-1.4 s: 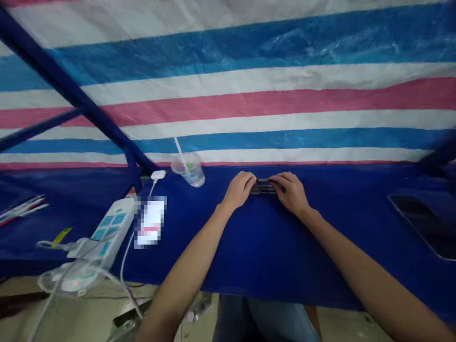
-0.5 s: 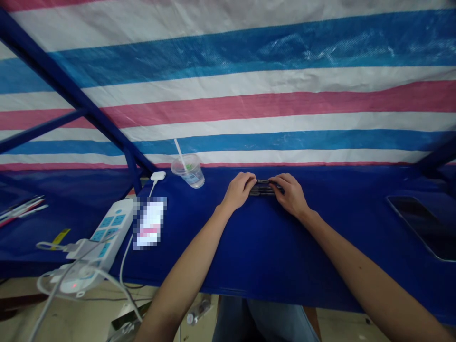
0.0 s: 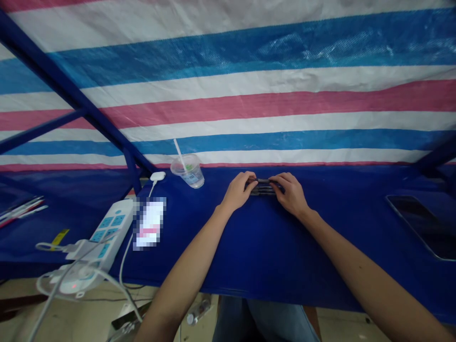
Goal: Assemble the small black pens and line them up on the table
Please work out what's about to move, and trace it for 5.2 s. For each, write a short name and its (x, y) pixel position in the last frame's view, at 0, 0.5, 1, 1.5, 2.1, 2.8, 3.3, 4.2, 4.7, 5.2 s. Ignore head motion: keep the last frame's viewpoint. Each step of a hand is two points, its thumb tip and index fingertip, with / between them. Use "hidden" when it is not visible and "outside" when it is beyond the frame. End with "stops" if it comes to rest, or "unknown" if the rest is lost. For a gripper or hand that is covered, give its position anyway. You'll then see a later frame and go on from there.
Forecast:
left hand: (256, 182)/(257, 180) (255, 180)/(255, 187) (259, 185)/(258, 180) (259, 183)/(260, 185) (261, 186)/(262, 181) (254, 178)/(256, 178) (260, 185)/(261, 183) (255, 183)/(255, 185) (263, 189)/(262, 188) (263, 188)/(262, 183)
right hand: (272, 183)/(268, 181) (271, 184)/(266, 182) (271, 184)/(266, 183) (270, 186)/(265, 184) (270, 186)/(263, 183) (281, 179)/(276, 177) (271, 185)/(267, 183) stops

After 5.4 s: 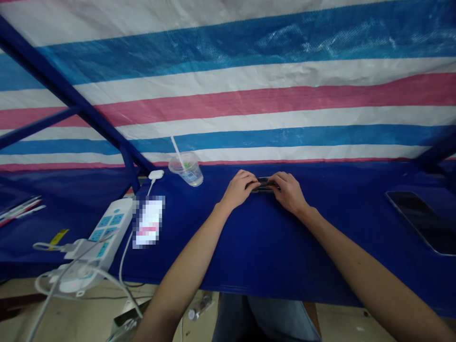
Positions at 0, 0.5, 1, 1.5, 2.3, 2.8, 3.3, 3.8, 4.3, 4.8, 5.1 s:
left hand: (260, 183)/(260, 184) (261, 183)/(260, 184) (260, 185)/(260, 181) (260, 184)/(261, 183) (251, 177)/(253, 178) (256, 180)/(259, 176) (258, 181)/(261, 178) (258, 181)/(258, 181) (255, 178)/(251, 191) (256, 180)/(256, 178) (255, 179)/(256, 179)
right hand: (270, 183)/(268, 185) (270, 183)/(268, 185) (268, 183)/(268, 186) (267, 184)/(267, 186) (275, 178)/(271, 178) (263, 192)/(266, 190) (268, 184)/(268, 185) (269, 181)/(266, 183) stops

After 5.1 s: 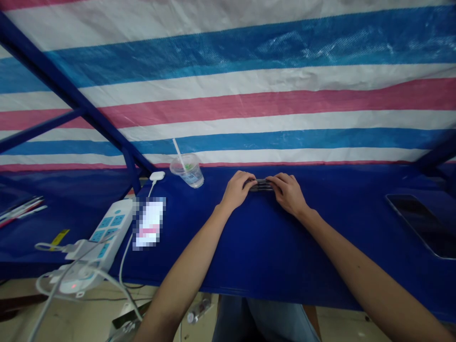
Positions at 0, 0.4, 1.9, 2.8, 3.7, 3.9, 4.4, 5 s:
left hand: (256, 181)/(257, 181) (258, 182)/(256, 188) (259, 183)/(258, 182) (258, 182)/(258, 186) (260, 184)/(258, 183) (257, 180)/(254, 190) (252, 178)/(253, 177) (257, 182)/(257, 183)

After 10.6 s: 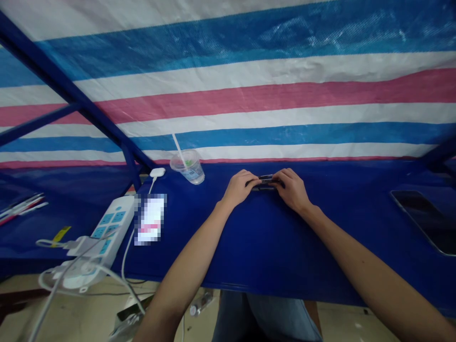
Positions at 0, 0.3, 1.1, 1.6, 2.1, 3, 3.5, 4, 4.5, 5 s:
left hand: (261, 180)/(261, 182) (260, 180)/(260, 183) (254, 174)/(255, 176) (256, 175)/(256, 177) (254, 173)/(255, 174) (250, 174)/(251, 174) (265, 191)/(263, 172) (264, 191)/(263, 176) (267, 199)/(265, 179) (258, 177)/(263, 173)
right hand: (272, 181)/(272, 182) (270, 180)/(270, 183) (299, 159)/(277, 168) (295, 159)/(285, 169) (292, 162)/(280, 167) (277, 174)/(276, 169) (265, 185)/(265, 173) (265, 187)/(264, 178) (264, 188)/(266, 183) (262, 196)/(264, 195)

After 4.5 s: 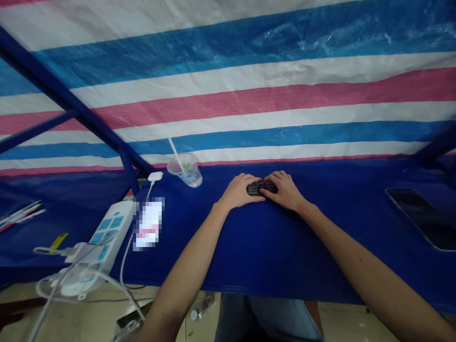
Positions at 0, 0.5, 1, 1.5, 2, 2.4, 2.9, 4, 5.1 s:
left hand: (265, 200)/(263, 180) (255, 178)/(260, 175) (254, 176)/(259, 174) (254, 176)/(259, 174) (253, 176)/(255, 173) (256, 179)/(255, 180) (256, 179)/(253, 190) (255, 179)/(255, 179) (257, 180)/(255, 184)
right hand: (262, 190)/(264, 185) (260, 197)/(261, 196) (261, 196)/(265, 198) (260, 201)/(260, 200) (269, 180)/(268, 181) (268, 180)/(264, 179) stops

